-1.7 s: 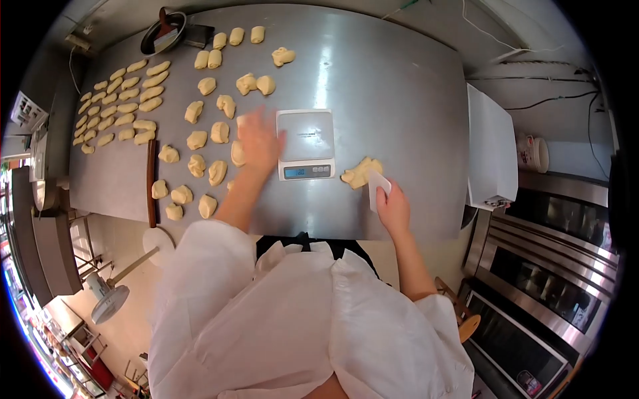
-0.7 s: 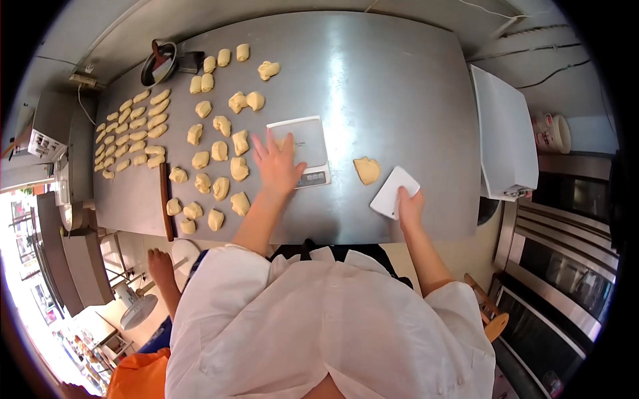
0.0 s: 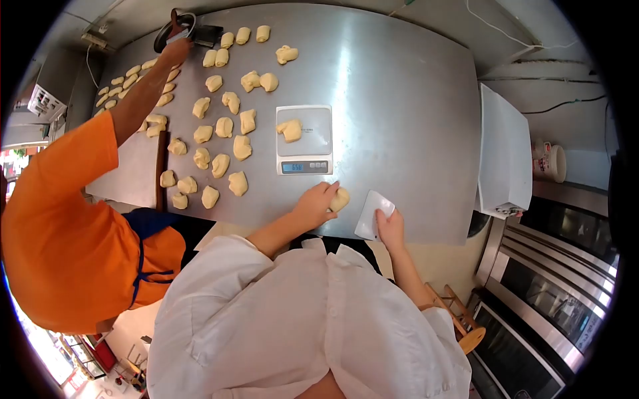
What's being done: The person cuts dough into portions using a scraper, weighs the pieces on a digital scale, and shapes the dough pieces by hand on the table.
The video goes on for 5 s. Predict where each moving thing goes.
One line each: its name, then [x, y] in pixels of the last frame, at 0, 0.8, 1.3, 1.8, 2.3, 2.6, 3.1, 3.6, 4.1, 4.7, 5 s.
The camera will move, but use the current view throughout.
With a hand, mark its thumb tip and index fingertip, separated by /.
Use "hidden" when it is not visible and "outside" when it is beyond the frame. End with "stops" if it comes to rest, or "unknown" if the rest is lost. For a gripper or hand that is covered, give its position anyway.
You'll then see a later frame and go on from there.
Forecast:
white plastic dough scraper: [373, 215] [324, 215] [335, 217] [345, 212] [341, 196] [331, 187] [351, 197] [346, 206] [326, 211] [340, 208] [351, 212]
rounded dough piece: [338, 199] [332, 195] [319, 201] [319, 201] [327, 201] [328, 201] [298, 152] [295, 136] [295, 136] [300, 132] [255, 179]
knobbly dough piece: [290, 130] [290, 130] [226, 123] [178, 122] [181, 127] stops
left hand: [333, 211]/[339, 186] [314, 205]/[311, 202] [295, 137]/[296, 121] [163, 120]/[169, 122] [323, 206]/[323, 183] [328, 213]/[325, 192] [307, 164]/[293, 137] [327, 210]/[334, 189] [307, 207]/[307, 196] [304, 144]/[296, 123] [259, 186]/[252, 169]
right hand: [378, 209]/[380, 203] [326, 214]/[329, 206] [338, 216]/[343, 203] [348, 210]/[353, 200] [346, 201]/[347, 192] [337, 195]/[339, 188] [356, 192]/[358, 186] [347, 200]/[349, 194] [328, 210]/[332, 200] [341, 207]/[347, 197] [352, 206]/[356, 198]

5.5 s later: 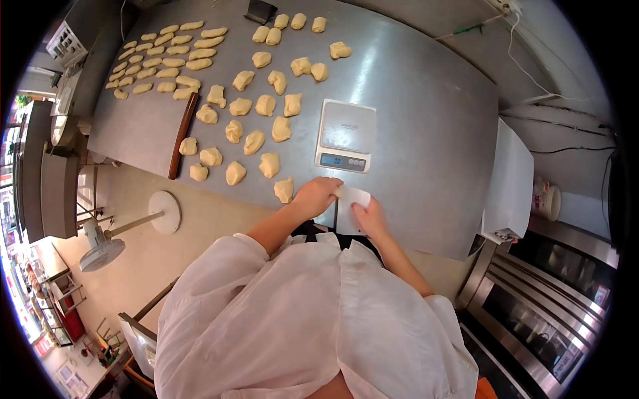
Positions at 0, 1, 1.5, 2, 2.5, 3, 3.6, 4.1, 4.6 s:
white plastic dough scraper: [351, 208] [417, 185] stops
small dough scrap: [337, 191] [298, 213] [279, 221] [261, 229] [232, 215] [223, 217] [215, 196] [209, 179] [204, 179]
left hand: [335, 200]/[339, 180] [302, 221]/[299, 190] [291, 236]/[288, 234] [267, 235]/[254, 220] [233, 221]/[231, 212] [221, 226]/[214, 198] [229, 198]/[227, 196] [210, 184]/[200, 157] [203, 184]/[202, 179]
right hand: [354, 204]/[356, 196] [301, 215]/[306, 211] [294, 239]/[297, 239] [287, 144]/[286, 130] [351, 162]/[372, 151] [273, 184]/[281, 174] [222, 200]/[227, 199] [227, 148]/[231, 135] [188, 183]/[196, 184]

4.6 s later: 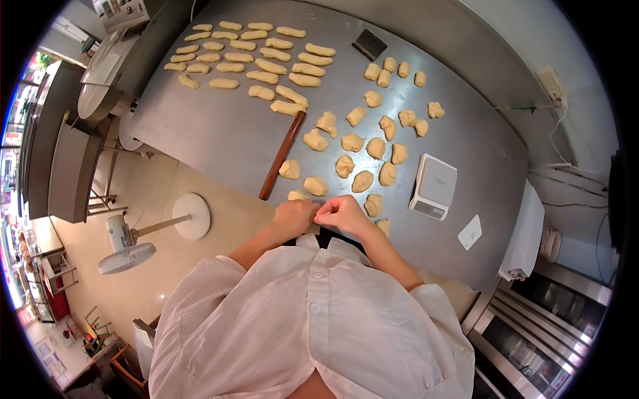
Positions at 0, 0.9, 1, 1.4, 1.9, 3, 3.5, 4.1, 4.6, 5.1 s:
small dough scrap: [319, 210] [307, 208] [300, 206] [288, 204] [272, 215] [276, 196] hidden hidden hidden hidden
left hand: [315, 215]/[312, 209] [309, 215]/[306, 204] [305, 214]/[299, 198] [291, 208]/[279, 181] [284, 211]/[279, 200] [280, 202]/[276, 188] [293, 187]/[291, 181] [318, 182]/[319, 167] [319, 181]/[314, 166] [319, 179]/[318, 171]
right hand: [317, 216]/[319, 217] [308, 205]/[306, 205] [302, 201]/[297, 201] [310, 180]/[313, 168] [270, 207]/[271, 208] [300, 143]/[303, 140] [288, 184]/[291, 177] [315, 175]/[317, 177] [355, 137]/[354, 134] [314, 182]/[316, 181]

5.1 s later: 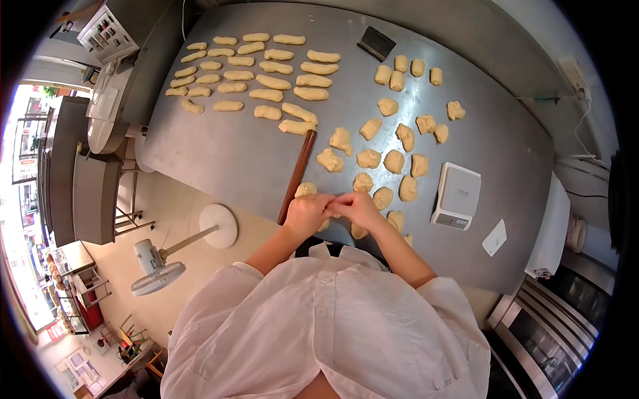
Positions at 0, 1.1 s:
left hand: [334, 208]/[333, 200] [347, 141]/[339, 123]
right hand: [330, 210]/[332, 207] [416, 162]/[422, 152]

